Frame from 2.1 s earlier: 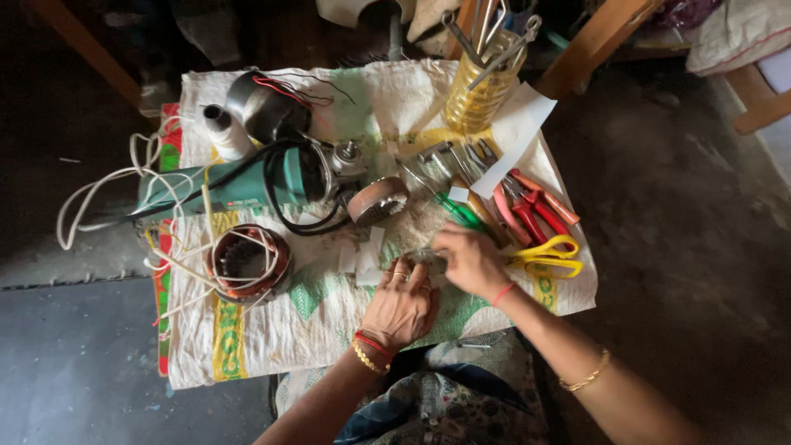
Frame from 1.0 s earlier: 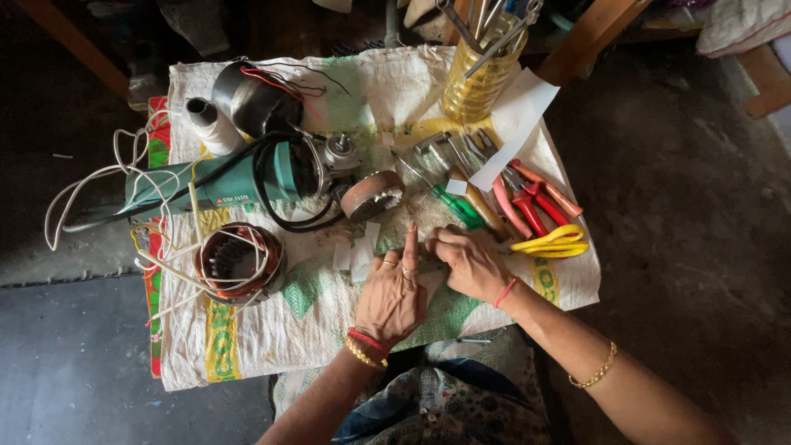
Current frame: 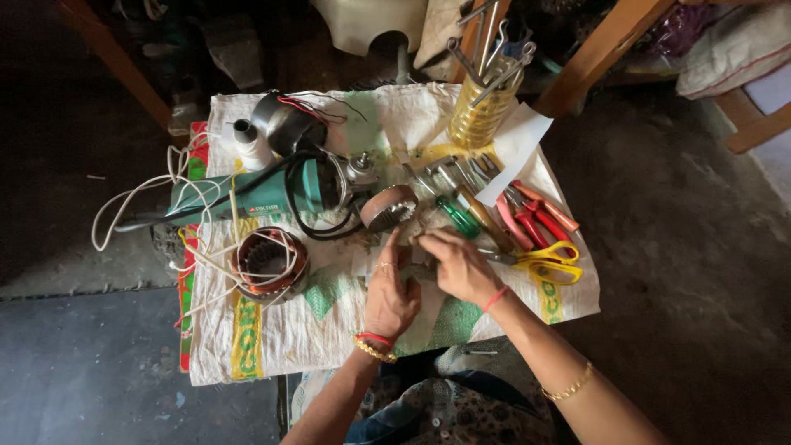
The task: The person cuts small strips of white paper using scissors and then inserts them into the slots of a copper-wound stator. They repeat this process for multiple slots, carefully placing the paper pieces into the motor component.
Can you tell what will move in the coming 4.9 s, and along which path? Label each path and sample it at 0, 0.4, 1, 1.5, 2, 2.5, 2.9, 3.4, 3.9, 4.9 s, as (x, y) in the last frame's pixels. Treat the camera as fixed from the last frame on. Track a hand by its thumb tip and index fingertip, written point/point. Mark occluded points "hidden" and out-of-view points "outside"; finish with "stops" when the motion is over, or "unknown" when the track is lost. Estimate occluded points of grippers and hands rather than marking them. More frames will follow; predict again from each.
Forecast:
small white paper strip: hidden (420, 251) (421, 250) (420, 256) (419, 263) (420, 263) (421, 264) (419, 261) (422, 267) (425, 260)
left hand: (408, 281)/(394, 226) (406, 265)/(403, 247) (414, 255)/(415, 242) (411, 257)/(411, 252) (408, 260)/(407, 258) (408, 260)/(408, 259) (409, 261)/(406, 258) (409, 262)/(403, 258) (414, 265)/(409, 264) (412, 265)/(418, 257)
right hand: (444, 256)/(418, 240) (427, 253)/(429, 247) (430, 256)/(428, 246) (425, 267)/(422, 250) (434, 272)/(422, 256) (433, 273)/(426, 264) (426, 272)/(425, 266) (429, 265)/(428, 263) (435, 262)/(429, 265) (437, 258)/(438, 260)

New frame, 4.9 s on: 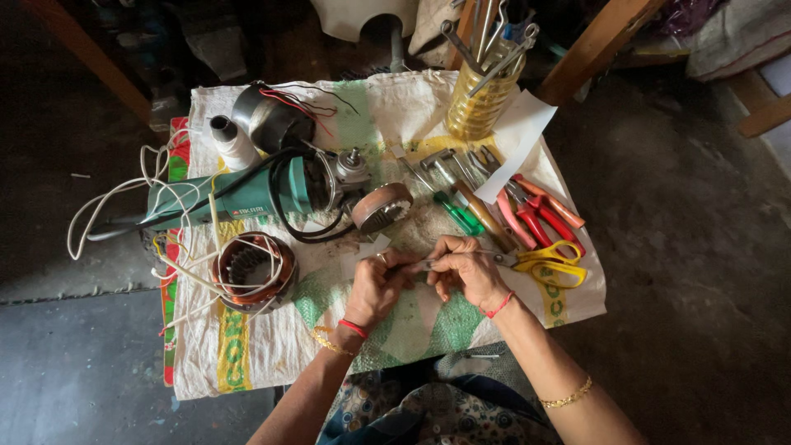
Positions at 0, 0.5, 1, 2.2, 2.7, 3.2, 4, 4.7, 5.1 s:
small white paper strip: (424, 265) (415, 262) (404, 240) (406, 217) (411, 218) (406, 221) (417, 212) (442, 218) (430, 237)
brown slotted stator core: (382, 208) (382, 208) (382, 208) (400, 199) (401, 198) (399, 197) (400, 195) (386, 207) (376, 216)
left hand: (411, 270)/(416, 261) (402, 264)/(404, 257) (382, 220)/(372, 205) (409, 153)/(401, 162) (407, 154)/(400, 167) (406, 153)/(399, 166) (407, 154)/(400, 163) (397, 178)/(390, 165) (428, 257)/(412, 243)
right hand: (437, 262)/(437, 264) (426, 275)/(419, 256) (416, 244)/(411, 239) (407, 219)/(415, 221) (405, 223)/(414, 219) (411, 226)/(411, 223) (422, 218)/(417, 207) (446, 227)/(442, 224) (435, 254)/(435, 245)

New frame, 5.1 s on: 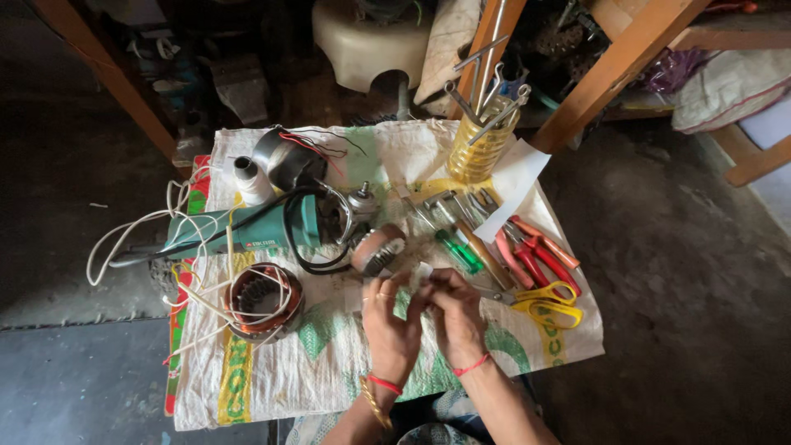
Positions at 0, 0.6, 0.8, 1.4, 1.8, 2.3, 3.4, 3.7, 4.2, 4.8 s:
small white paper strip: (424, 271) (414, 296) (415, 297) (420, 296) (423, 302) (424, 300) (419, 312) (419, 308) (408, 301) (399, 271)
left hand: (422, 290)/(407, 277) (407, 299)/(405, 304) (407, 298)/(407, 297) (408, 297)/(404, 294) (410, 303)/(406, 299) (416, 300)/(417, 297) (410, 311)/(408, 307) (411, 307)/(411, 304) (407, 304)/(408, 295) (375, 244)/(360, 221)
right hand: (429, 287)/(429, 278) (426, 298)/(425, 294) (429, 300)/(427, 298) (435, 297)/(432, 298) (438, 301)/(433, 302) (440, 298)/(438, 303) (425, 320)/(416, 302) (430, 311)/(421, 305) (415, 310)/(419, 309) (406, 275)/(405, 268)

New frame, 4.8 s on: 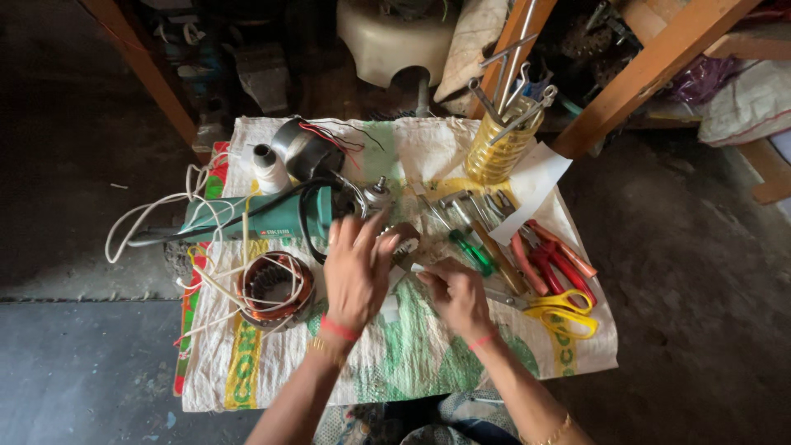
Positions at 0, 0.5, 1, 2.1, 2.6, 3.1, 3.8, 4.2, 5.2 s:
brown slotted stator core: (397, 242) (397, 246) (412, 239) (410, 236) (410, 237) stops
left hand: (397, 239)/(383, 215) (388, 197)/(384, 201) (422, 193)/(409, 202) (417, 195)/(408, 199) (416, 195)/(407, 202) (415, 196)/(408, 202) (418, 196)/(411, 205) (419, 196)/(411, 208) (420, 204)/(415, 210)
right hand: (423, 273)/(422, 266) (429, 268)/(425, 264) (431, 260)/(424, 259) (425, 256)/(424, 260) (421, 258)/(423, 260) (420, 259)/(422, 264) (404, 268)/(420, 262) (416, 263)/(425, 262) (415, 263)/(431, 259)

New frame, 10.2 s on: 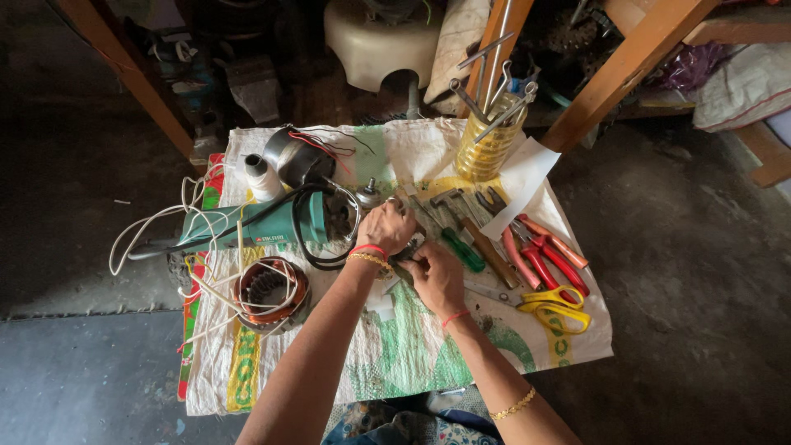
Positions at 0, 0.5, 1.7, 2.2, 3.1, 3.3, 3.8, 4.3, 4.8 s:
green-handled screwdriver: (449, 235) (449, 235) (465, 284) (435, 285) (439, 286) (437, 288) (440, 288) (433, 286) (430, 287)
left hand: (409, 211)/(400, 211) (412, 207)/(401, 209) (396, 197)/(390, 209) (399, 199)/(391, 209) (399, 205)/(396, 212) (400, 206)/(401, 212) (394, 204)/(391, 209) (396, 205)/(395, 211) (398, 210)/(400, 216)
right hand: (403, 262)/(417, 261) (403, 261)/(417, 260) (475, 265)/(469, 230) (455, 303)/(440, 280) (452, 311)/(441, 281) (449, 314)/(436, 284) (453, 311)/(441, 280) (443, 311)/(430, 275) (441, 309)/(427, 275)

